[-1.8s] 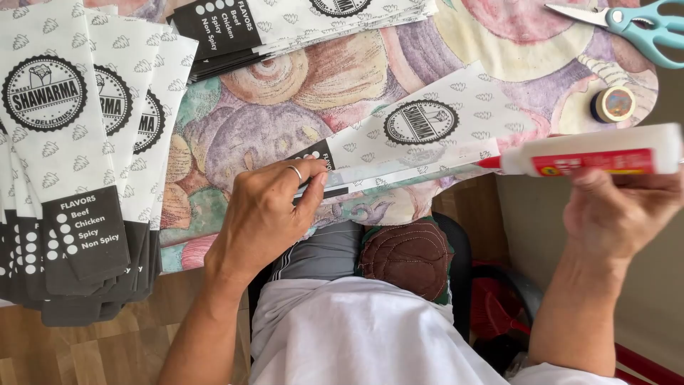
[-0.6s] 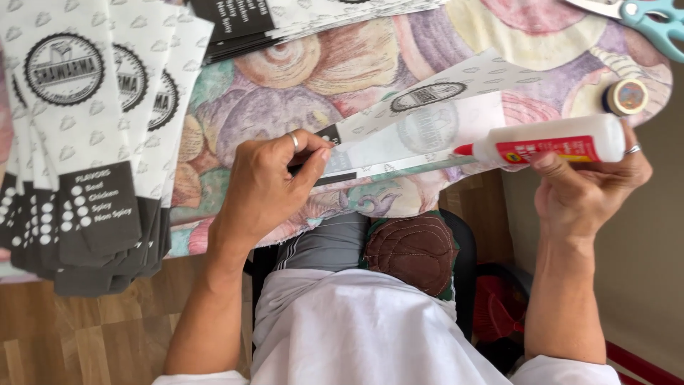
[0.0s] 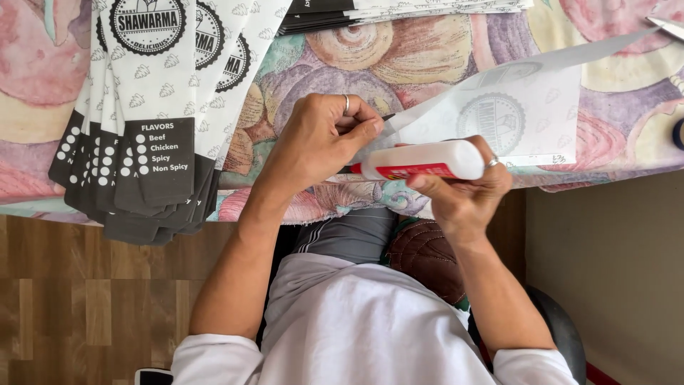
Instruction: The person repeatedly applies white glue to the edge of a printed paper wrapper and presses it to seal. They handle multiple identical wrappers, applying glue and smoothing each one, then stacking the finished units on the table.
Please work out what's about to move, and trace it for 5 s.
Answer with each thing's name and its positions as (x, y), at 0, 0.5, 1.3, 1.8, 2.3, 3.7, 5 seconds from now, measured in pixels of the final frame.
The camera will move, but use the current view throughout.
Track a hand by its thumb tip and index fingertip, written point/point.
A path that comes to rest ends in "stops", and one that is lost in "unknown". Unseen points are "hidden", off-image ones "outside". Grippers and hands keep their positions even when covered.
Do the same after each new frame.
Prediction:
white glue bottle with red nozzle: (419, 161) (675, 130) (650, 83) (650, 83) (650, 83) (650, 83) (645, 167)
printed shawarma paper wrapper: (465, 118) (465, 127) (455, 124) (444, 128) (428, 141) (164, 86) (164, 86)
printed shawarma paper wrapper: outside outside outside outside outside outside (480, 127)
left hand: (375, 122)/(380, 134) (399, 151)/(397, 141) (413, 155)/(407, 142) (306, 162)/(335, 139) (392, 169)/(407, 174) (411, 165)/(410, 148) (401, 130)/(394, 130)
right hand: (413, 179)/(435, 156) outside (430, 185)/(445, 146) (513, 172)/(534, 140) (608, 139)/(556, 118) (645, 106)/outside (610, 174)/(669, 174)

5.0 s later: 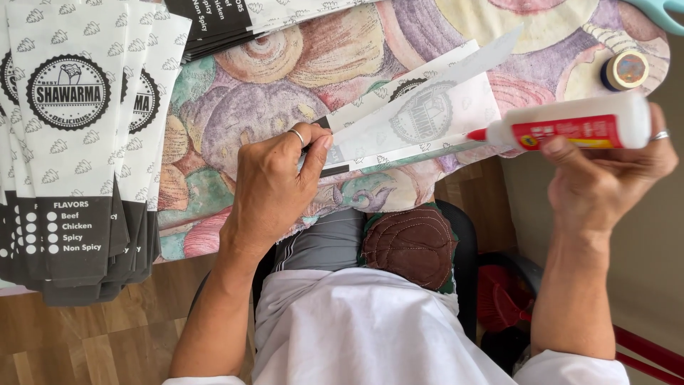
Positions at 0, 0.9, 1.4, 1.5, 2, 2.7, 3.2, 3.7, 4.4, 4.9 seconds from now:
white glue bottle with red nozzle: (569, 126) (378, 162) (555, 82) (583, 59) (540, 48) stops
printed shawarma paper wrapper: (401, 120) (385, 105) (384, 125) (388, 119) (385, 122) (386, 124) (386, 125) (95, 129) (67, 148) (67, 148)
printed shawarma paper wrapper: (294, 11) (294, 11) (294, 11) (294, 11) (294, 11) (294, 11) (294, 11) outside (372, 122) (377, 120)
left hand: (326, 138)/(320, 139) (318, 123)/(316, 139) (339, 148)/(332, 147) (341, 147)/(334, 155) (356, 156)/(343, 143) (275, 180)/(264, 164) (369, 166)/(362, 169) (44, 168)/outside (337, 168)/(339, 159) (335, 168)/(338, 160)
right hand: (543, 138)/(596, 127) (367, 174)/(418, 175) (580, 81)/(589, 72) (604, 48)/(621, 27) (496, 92)/(489, 68) (474, 148)/(482, 120) (538, 152)/(505, 109) (380, 6)/outside (436, 145)/(421, 129) (536, 90)/(532, 87)

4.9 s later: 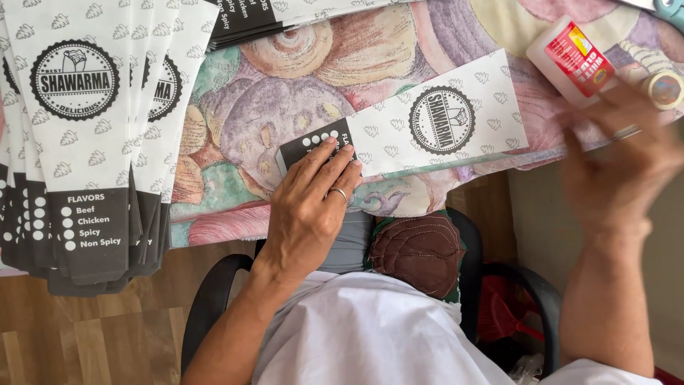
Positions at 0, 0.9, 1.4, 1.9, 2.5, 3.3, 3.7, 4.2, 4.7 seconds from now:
white glue bottle with red nozzle: (575, 60) (637, 120) (628, 132) (614, 137) (407, 170) (591, 70) (581, 76) stops
printed shawarma paper wrapper: (406, 128) (425, 124) (421, 126) (419, 127) (411, 117) (406, 130) stops
left hand: (356, 174)/(360, 166) (340, 134)/(333, 139) (338, 135)/(330, 143) (339, 134)/(330, 138) (330, 126)/(326, 139) (376, 168)/(366, 147) (375, 167)/(371, 145) (309, 194)/(240, 160) (359, 184)/(382, 166)
right hand: (566, 108)/(563, 105) (621, 135)/(646, 98) (624, 137)/(647, 135) (610, 141)/(641, 137) (396, 181)/(440, 186) (598, 47)/(615, 35) (381, 201)/(381, 163) (481, 164)/(502, 129) (544, 177)/(527, 117)

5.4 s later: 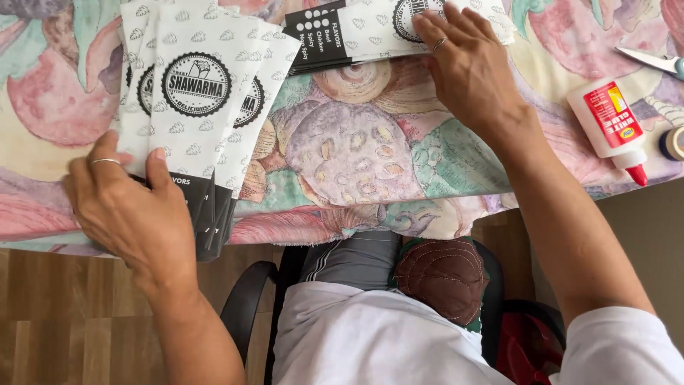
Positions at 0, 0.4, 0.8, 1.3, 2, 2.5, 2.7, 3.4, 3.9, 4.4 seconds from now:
printed shawarma paper wrapper: (383, 26) (432, 139) (463, 151) (467, 149) (468, 149) (467, 148) (468, 147) (459, 155) (458, 150) (464, 149)
left hand: (157, 154)/(112, 134) (351, 184)/(361, 169) (391, 191)/(404, 184) (401, 189)/(400, 190) (400, 187)/(411, 188) (408, 189)/(412, 188) (400, 192)/(414, 186) (438, 152)/(429, 147) (358, 167)/(366, 133) (417, 179)/(403, 146)
right hand: (426, 57)/(414, 15) (510, 158)/(477, 143) (514, 179)/(511, 175) (525, 174)/(517, 177) (514, 170)/(511, 174) (473, 179)/(473, 166) (472, 180)/(468, 151) (472, 182)/(464, 132) (472, 180)/(465, 130) (512, 149)/(515, 99)

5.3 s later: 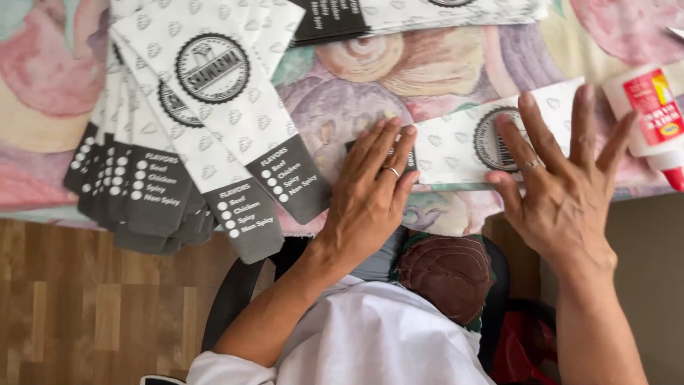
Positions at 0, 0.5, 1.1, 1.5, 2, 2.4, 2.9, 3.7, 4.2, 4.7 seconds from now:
white glue bottle with red nozzle: (652, 115) (652, 115) (652, 115) (652, 115) (662, 124) outside (669, 180) (567, 181) (435, 180) outside
printed shawarma paper wrapper: (237, 107) (204, 87) (167, 70) stops
printed shawarma paper wrapper: (465, 145) (464, 145) (463, 146) (464, 150) (473, 145) (484, 142) (490, 142) (485, 141) (487, 133) (487, 138)
left hand: (417, 169)/(412, 129) (277, 138)/(247, 106) (329, 126)/(328, 118) (428, 190)/(413, 169) (423, 184)/(415, 166) (414, 160)/(413, 158) (418, 154)/(416, 157) (409, 143)/(403, 147) (400, 132)/(397, 141) (419, 164)/(405, 156)
right hand: (485, 177)/(500, 112) (497, 170)/(504, 119) (496, 167)/(512, 116) (521, 159)/(549, 104) (636, 145)/outside outside (629, 185)/outside (534, 187)/(575, 195) (412, 192)/(455, 193) outside

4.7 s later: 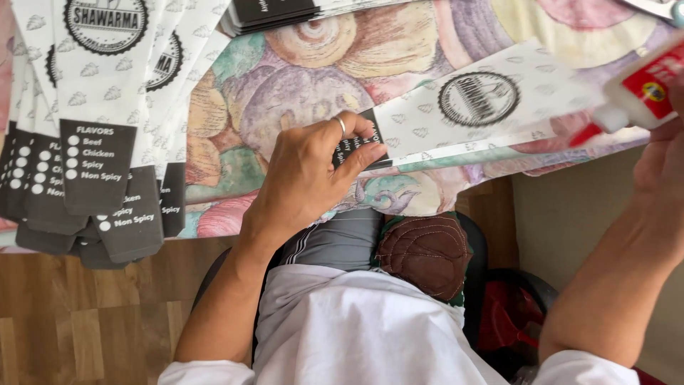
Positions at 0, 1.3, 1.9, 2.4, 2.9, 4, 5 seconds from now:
white glue bottle with red nozzle: (643, 91) (617, 63) stops
printed shawarma paper wrapper: (444, 113) (424, 119) (424, 121) (425, 118) (425, 129) (98, 86) (121, 98)
printed shawarma paper wrapper: (353, 4) (353, 4) (353, 4) (353, 4) (353, 4) (407, 97) (416, 106)
left hand: (381, 146)/(365, 141) (367, 166)/(371, 162) (364, 169)/(368, 163) (380, 148)/(379, 115) (378, 164)/(338, 119) (64, 124)/(6, 101) (638, 15)/(636, 30)
right hand: (660, 78)/(676, 57) (499, 154)/(506, 119) (458, 163)/(460, 128) (406, 143)/(409, 81) (474, 94)/(511, 45) (469, 116)/(438, 96) (446, 120)/(452, 111)

